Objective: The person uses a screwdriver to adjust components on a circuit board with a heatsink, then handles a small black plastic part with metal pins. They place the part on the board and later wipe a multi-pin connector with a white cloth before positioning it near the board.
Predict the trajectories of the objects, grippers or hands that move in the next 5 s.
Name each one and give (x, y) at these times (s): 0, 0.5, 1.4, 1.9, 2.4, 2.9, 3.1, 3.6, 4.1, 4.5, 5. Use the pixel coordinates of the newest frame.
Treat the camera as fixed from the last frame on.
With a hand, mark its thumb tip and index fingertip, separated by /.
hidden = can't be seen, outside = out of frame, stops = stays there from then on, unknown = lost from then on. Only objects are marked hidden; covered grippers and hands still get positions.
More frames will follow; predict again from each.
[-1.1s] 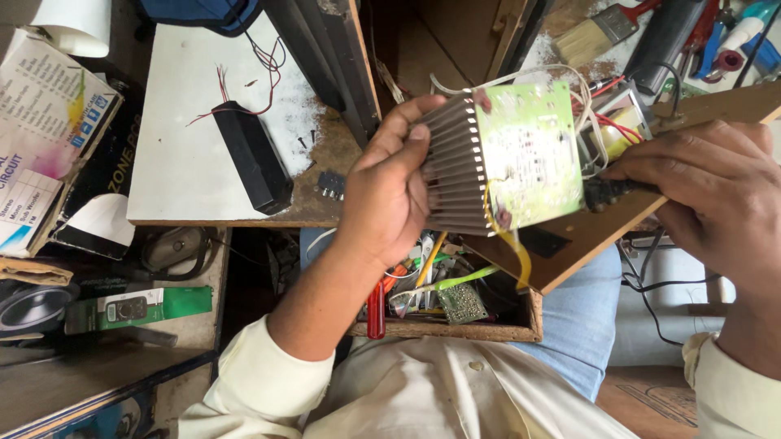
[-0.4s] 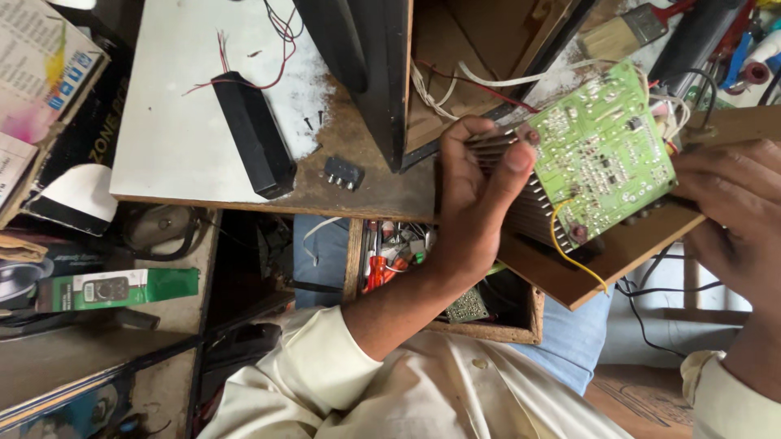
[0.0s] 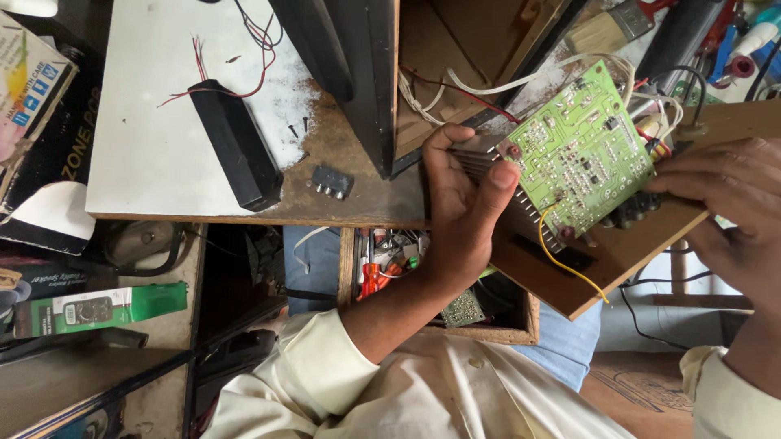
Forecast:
green circuit board with heatsink: (570, 159) (565, 151) (564, 149) (520, 128) (521, 131) (507, 156) (489, 164) (474, 142) stops
wooden speaker back panel: (659, 219) (655, 210) (675, 180) (664, 183) (670, 187) (684, 230) (686, 214) (692, 201) (681, 186) (693, 192) (623, 179)
six-socket RCA connector block: (632, 207) (628, 200) hidden hidden hidden (639, 226) (630, 220) (635, 218) (645, 191) (654, 183) (569, 194)
left hand: (503, 170)/(476, 136) (498, 156)/(476, 129) (515, 160)/(516, 135) (506, 129)/(508, 105) (527, 137)/(523, 94) (505, 126)/(529, 81) (480, 124)/(506, 109) (573, 214)/(646, 191) (605, 204)/(668, 162) (615, 202)/(698, 147) (561, 241)/(565, 154)
right hand: (663, 212)/(659, 181) (657, 193)/(693, 182) (658, 192)/(663, 158) (672, 195)/(681, 150) (666, 204)/(679, 157) (684, 231)/(689, 223) (683, 223)/(677, 212) (676, 216)/(667, 205) (673, 202)/(694, 167) (679, 193)/(716, 175) (643, 186)/(658, 118)

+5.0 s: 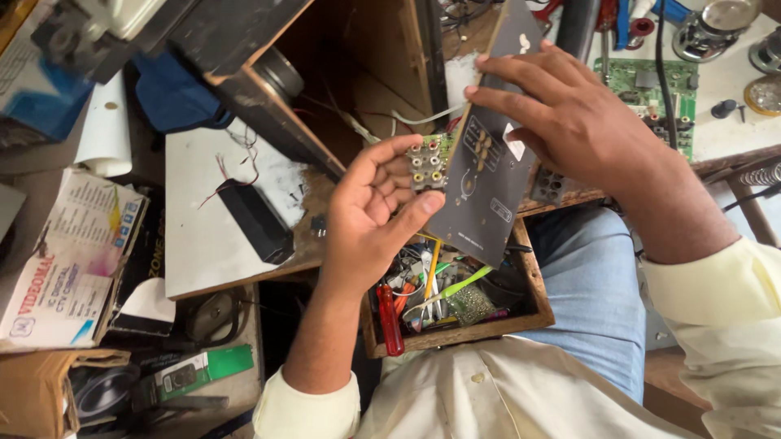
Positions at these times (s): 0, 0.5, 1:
six-socket RCA connector block: (427, 162) (420, 270) (502, 403)
left hand: (434, 196)/(415, 137) (440, 304)/(408, 239) (502, 430)/(494, 372)
right hand: (517, 140)/(474, 90) (608, 318)/(623, 298) (597, 326)/(611, 319)

